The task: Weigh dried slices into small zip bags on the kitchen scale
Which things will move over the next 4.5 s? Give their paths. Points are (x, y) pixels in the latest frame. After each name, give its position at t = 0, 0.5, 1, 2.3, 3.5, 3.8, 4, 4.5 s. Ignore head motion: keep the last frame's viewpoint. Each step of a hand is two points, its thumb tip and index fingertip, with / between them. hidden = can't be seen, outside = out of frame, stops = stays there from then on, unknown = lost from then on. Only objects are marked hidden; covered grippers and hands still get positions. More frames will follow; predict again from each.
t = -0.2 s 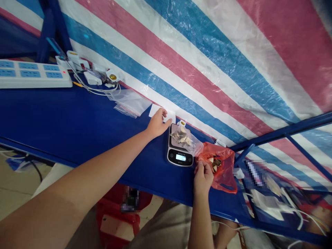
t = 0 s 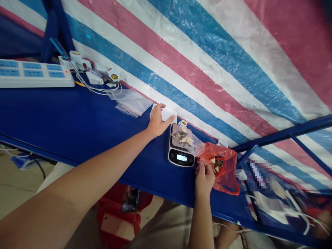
left hand: (172, 117)/(166, 109) (171, 119)/(159, 123) (168, 119)/(160, 123) (169, 118)/(165, 121) (169, 118)/(166, 113) stops
right hand: (201, 161)/(198, 164) (200, 161)/(196, 164) (199, 162)/(196, 164) (201, 162)/(197, 165) (202, 162)/(197, 164) (203, 161)/(199, 165) (205, 161)/(200, 164) (209, 158)/(205, 160)

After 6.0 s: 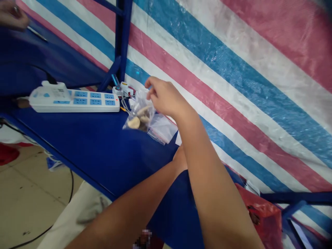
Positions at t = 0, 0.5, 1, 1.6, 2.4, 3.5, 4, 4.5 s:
small zip bag of dried slices: (140, 116) (127, 90) (127, 90) (138, 95) (130, 89) (138, 99) stops
small clear zip bag: hidden (162, 127) (216, 132) (215, 214) (215, 213) outside outside outside
right hand: (154, 90)/(148, 87) (146, 122)/(148, 119) (229, 146)/(224, 146) (230, 227)/(222, 225) (232, 228)/(224, 225) unknown

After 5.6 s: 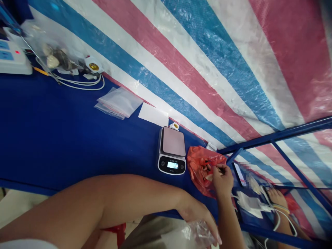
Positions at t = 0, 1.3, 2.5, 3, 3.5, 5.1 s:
small clear zip bag: (191, 237) (199, 234) (202, 229) (202, 229) (208, 228) (176, 145)
handful of dried slices: (220, 170) (219, 217) (225, 222) (192, 231) (200, 224) (173, 140)
left hand: (218, 247)/(217, 245) (213, 247)/(223, 227) (215, 246)/(226, 228) (222, 240)/(224, 230) (224, 225)/(226, 225) (210, 217)/(212, 215)
right hand: (214, 167)/(217, 168) (223, 218)/(220, 213) (226, 201)/(223, 209) (229, 201)/(222, 201) (232, 219)/(227, 204) (206, 169)/(208, 169)

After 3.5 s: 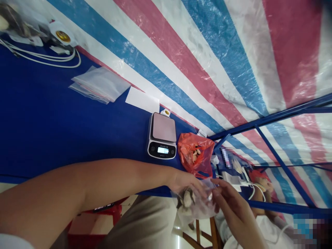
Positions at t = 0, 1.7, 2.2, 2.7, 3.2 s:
small clear zip bag: (194, 202) (167, 131) stops
handful of dried slices: (187, 199) (163, 127) stops
left hand: (208, 199)/(210, 199) (197, 194)/(199, 192) unknown
right hand: (216, 193)/(213, 182) (196, 154)/(198, 153) (192, 153)/(195, 151) (192, 150)/(194, 151) (204, 157)/(204, 156)

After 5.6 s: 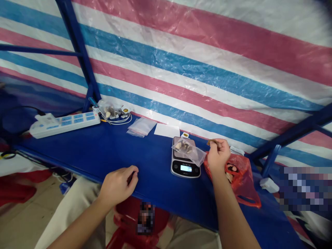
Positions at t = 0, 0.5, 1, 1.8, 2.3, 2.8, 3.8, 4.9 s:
small clear zip bag: (188, 151) (188, 151) (188, 151) (188, 151) (188, 151) (188, 151) (185, 148) (147, 138)
handful of dried slices: (183, 147) (183, 147) (183, 147) (183, 147) (183, 147) (183, 147) (179, 145) (149, 144)
left hand: (135, 173)/(136, 174) (137, 173)/(137, 173) (137, 174)/(137, 173) (136, 174)/(137, 174) (136, 174)/(137, 175) (136, 173)/(137, 174) (135, 173)/(137, 175) (152, 125)/(149, 127)
right hand: (211, 141)/(213, 142) (212, 158)/(217, 161) (202, 159)/(203, 163) (211, 147)/(212, 150) (215, 148)/(224, 153) (215, 148)/(217, 149) (197, 148)/(203, 150) (201, 153)/(207, 145)

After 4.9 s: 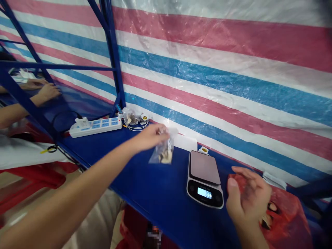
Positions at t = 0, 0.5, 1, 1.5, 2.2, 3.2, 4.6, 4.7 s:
small clear zip bag: (164, 149) (145, 118) stops
empty clear zip bag: hidden hidden (161, 135) outside outside (224, 213) (248, 200) (230, 201)
handful of dried slices: (165, 156) (147, 122) stops
left hand: (171, 137)/(168, 138) (144, 108)/(144, 108) (156, 135)/(157, 135) (263, 239)/(261, 234) outside (213, 165)/(248, 195) (233, 181)/(256, 216) (225, 171)/(250, 197)
right hand: (228, 179)/(237, 170) (232, 170)/(236, 165) (232, 169)/(233, 165) (256, 167)/(243, 168) outside/(232, 232) (236, 184)/(236, 181) (260, 174)/(263, 181) (246, 177)/(248, 186)

